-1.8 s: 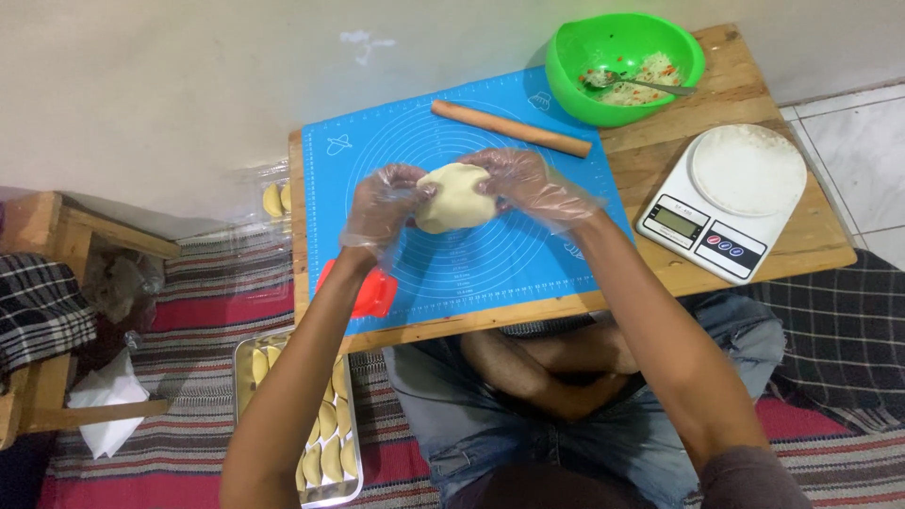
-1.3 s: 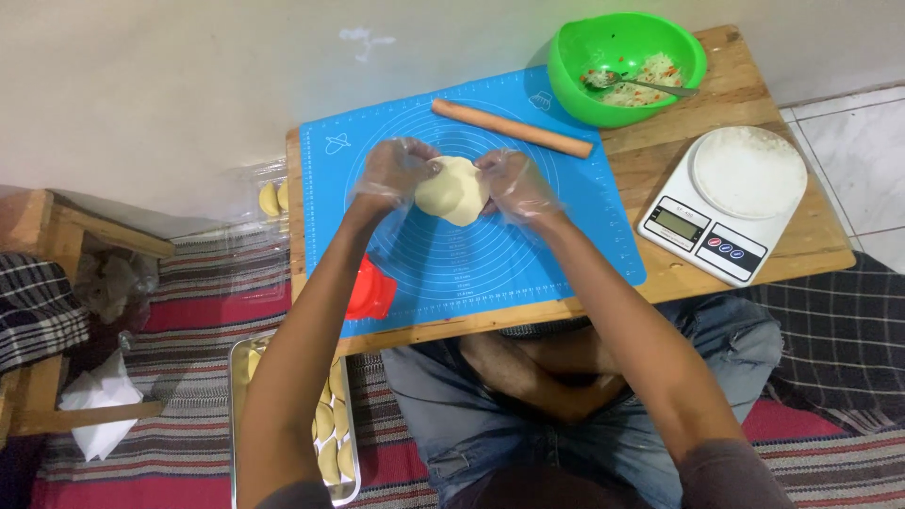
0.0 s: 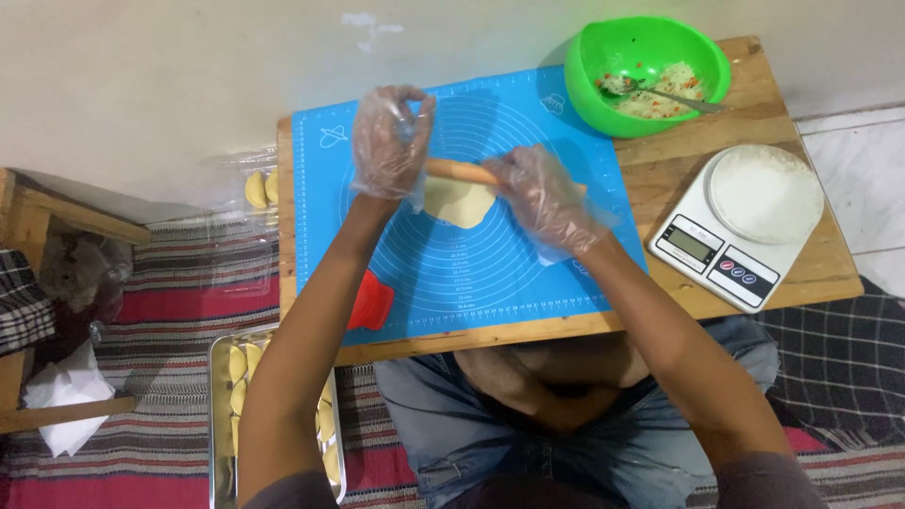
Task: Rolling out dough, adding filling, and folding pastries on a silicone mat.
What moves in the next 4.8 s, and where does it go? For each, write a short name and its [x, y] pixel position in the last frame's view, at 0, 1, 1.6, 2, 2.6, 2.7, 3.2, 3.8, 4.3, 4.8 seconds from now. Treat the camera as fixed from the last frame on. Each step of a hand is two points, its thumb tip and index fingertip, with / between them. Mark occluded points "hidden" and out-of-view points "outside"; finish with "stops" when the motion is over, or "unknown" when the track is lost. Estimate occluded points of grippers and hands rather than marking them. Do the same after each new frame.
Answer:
wooden rolling pin: [492, 177] [470, 224] [475, 248] [477, 218] [481, 184] [481, 179] [498, 161] [500, 135] stops
left hand: [430, 100]/[423, 99] [472, 175]/[463, 126] [451, 199]/[441, 153] [461, 138]/[442, 115] [495, 156]/[477, 94] [487, 105]/[474, 89] [451, 96]/[473, 59] [456, 170]/[439, 169] [453, 162]/[440, 164] [438, 164]/[432, 168]
right hand: [495, 183]/[480, 162] [489, 266]/[473, 225] [470, 291]/[450, 257] [509, 222]/[493, 209] [483, 163]/[507, 141] [484, 156]/[510, 146] [509, 118]/[524, 130] [519, 144]/[524, 144] [540, 166]/[520, 140] [536, 158]/[520, 143]

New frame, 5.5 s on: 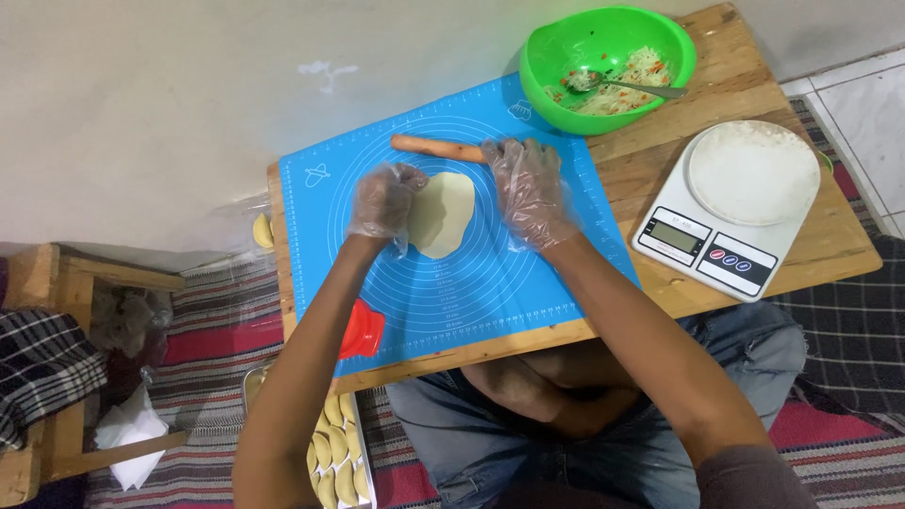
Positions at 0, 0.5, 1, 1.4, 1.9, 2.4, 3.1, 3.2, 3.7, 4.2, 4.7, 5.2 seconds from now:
wooden rolling pin: [472, 154] [474, 152] [474, 152] [474, 152] [474, 152] [472, 150] [456, 218] [454, 220] [444, 200] [437, 178] [440, 185] [436, 208]
left hand: [422, 179]/[424, 177] [438, 191]/[433, 191] [414, 224]/[414, 205] [414, 211]/[412, 199] [417, 197]/[416, 187] [456, 224]/[459, 190] [427, 180]/[407, 158] [437, 191]/[410, 168] [424, 154]/[405, 128] [398, 132]/[396, 107] [393, 124]/[393, 113] [416, 167]/[404, 163]
right hand: [506, 168]/[488, 153] [428, 201]/[422, 194] [419, 211]/[414, 208] [453, 190]/[453, 191] [462, 178]/[472, 175] [500, 168]/[483, 153] [452, 230]/[457, 218] [451, 223]/[460, 215] [431, 150]/[465, 145] [433, 99]/[462, 119] [429, 122]/[450, 103] [432, 188]/[449, 162]

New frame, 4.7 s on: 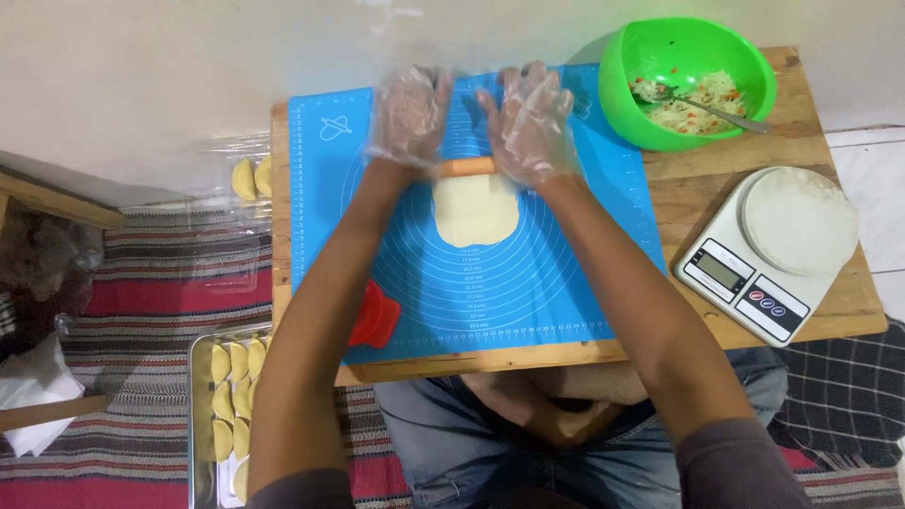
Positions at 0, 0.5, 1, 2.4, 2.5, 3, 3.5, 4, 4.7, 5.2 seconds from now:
wooden rolling pin: [474, 165] [474, 191] [480, 158] [478, 218] [480, 220] [482, 244] [491, 271] [554, 259] [580, 173] [575, 173]
left hand: [438, 85]/[443, 73] [467, 142]/[448, 133] [455, 132]/[435, 141] [462, 161]/[423, 119] [467, 175]/[431, 128] [470, 220]/[440, 173] [466, 258]/[436, 214] [457, 178]/[430, 180] [456, 174]/[444, 179] [449, 162]/[446, 170]
right hand: [482, 93]/[502, 76] [478, 169]/[499, 143] [500, 158]/[521, 157] [479, 190]/[482, 137] [481, 202]/[483, 145] [494, 230]/[485, 179] [498, 294]/[510, 227] [583, 283]/[556, 264] [601, 185]/[598, 178] [597, 192]/[595, 173]

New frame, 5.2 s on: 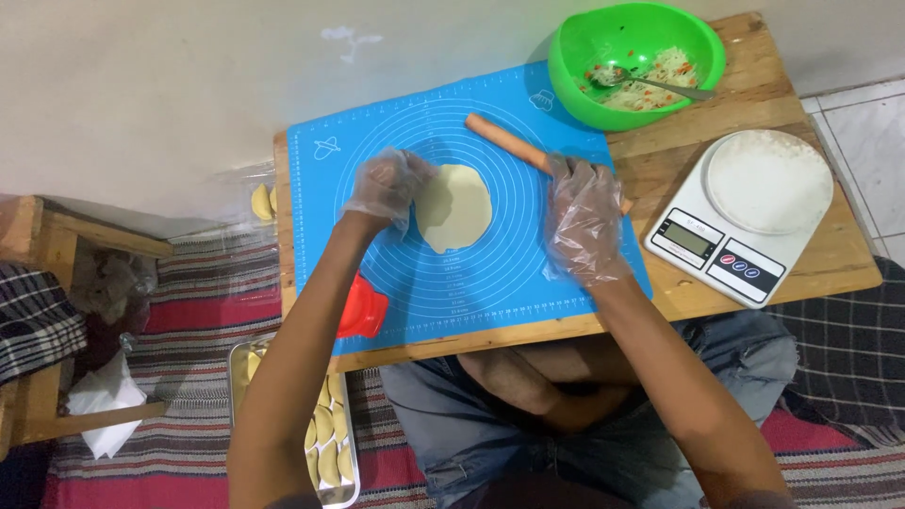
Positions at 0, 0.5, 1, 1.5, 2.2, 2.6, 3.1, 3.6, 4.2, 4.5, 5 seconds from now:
flat dough wrapper: [452, 208] [453, 211] [440, 225] [321, 316] [342, 300] [347, 301] [374, 296] [376, 288] [381, 288] [372, 293] [375, 293]
red dumpling mold: [355, 307] [355, 307] [355, 307] [355, 307] [355, 307] [355, 307] [355, 307] [355, 307] [355, 307] [365, 301] [372, 298]
left hand: [426, 167]/[425, 175] [440, 177]/[441, 177] [400, 200]/[405, 204] [292, 310]/[290, 301] [324, 269]/[316, 262] [326, 274]/[328, 266] [340, 281]/[342, 276] [340, 286]/[340, 278] [349, 285]/[352, 280] [330, 317]/[335, 321] [348, 321]/[349, 324]
right hand: [561, 179]/[556, 161] [502, 186]/[504, 151] [444, 206]/[437, 198] [326, 291]/[321, 292] [365, 272]/[363, 270] [366, 273]/[367, 273] [371, 260]/[370, 262] [371, 248]/[373, 251] [384, 232]/[389, 238] [396, 262]/[411, 279] [400, 254]/[404, 260]

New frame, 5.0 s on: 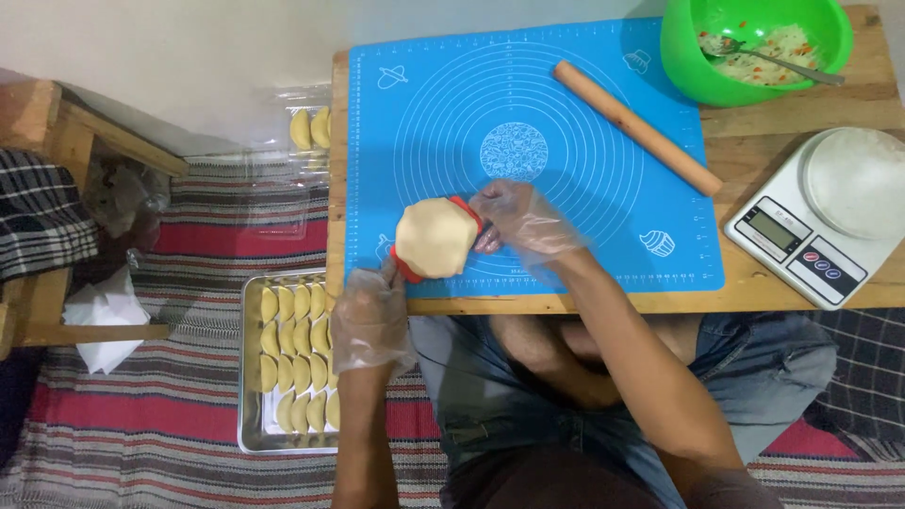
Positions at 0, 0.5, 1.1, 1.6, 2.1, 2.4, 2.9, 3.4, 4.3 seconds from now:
flat dough wrapper: [436, 238] [442, 238] [548, 249] [615, 161] [660, 48] [631, 64] [629, 61] [621, 71] [624, 58]
red dumpling mold: [434, 242] [443, 241] [573, 251] [660, 165] [726, 30] [683, 40] [688, 31] [674, 44] [681, 29]
metal spoon: [765, 58] [765, 58] [765, 58] [786, 48] [755, 18] [742, 38] [737, 50] outside [744, 68]
left hand: [402, 263]/[399, 267] [402, 272]/[396, 260] [481, 210]/[521, 217] [567, 125]/[595, 130] outside/[635, 18] [575, 18]/[598, 46] [573, 13]/[607, 35] [570, 29]/[600, 35] [564, 15]/[600, 40]
right hand: [469, 200]/[469, 209] [466, 203]/[470, 218] [605, 221]/[585, 231] [856, 66]/[832, 68] [809, 11]/[796, 25] [829, 14]/[829, 21] [805, 8]/[795, 24] outside [798, 53]/[785, 77]

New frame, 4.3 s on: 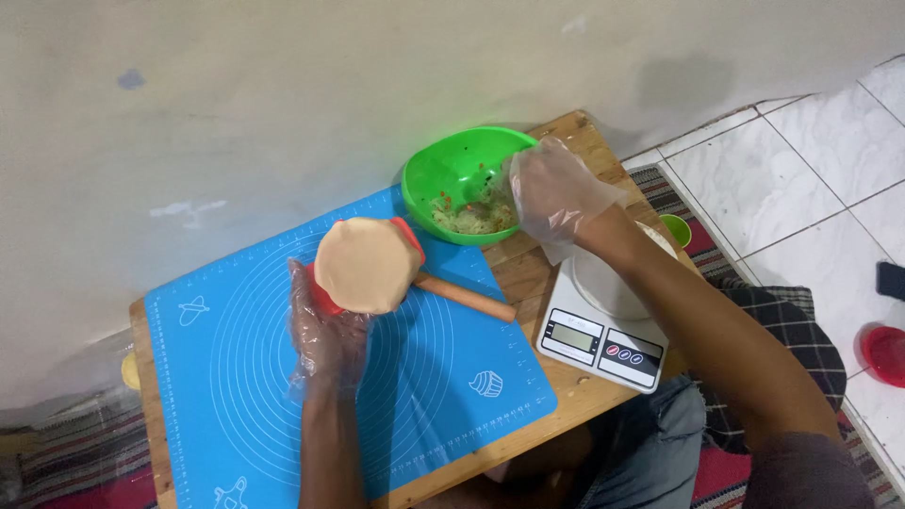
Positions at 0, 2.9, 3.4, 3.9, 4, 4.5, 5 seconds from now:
flat dough wrapper: [365, 264] [406, 256] [369, 252] [365, 254] [364, 251] [374, 254] [364, 251]
red dumpling mold: [365, 269] [401, 270] [369, 259] [365, 261] [364, 260] [373, 261] [364, 258]
metal spoon: [505, 194] [460, 200] [493, 177] [479, 186] [493, 180] [486, 211] [482, 203]
left hand: [290, 255]/[342, 252] [366, 267]/[384, 240] [310, 275]/[345, 257] [310, 280]/[336, 261] [310, 279]/[336, 260] [320, 275]/[346, 259] [303, 270]/[338, 250]
right hand: [528, 183]/[530, 201] [471, 189]/[501, 225] [508, 167]/[508, 175] [509, 166]/[512, 172] [517, 166]/[521, 171] [508, 202]/[520, 208] [501, 192]/[504, 193]

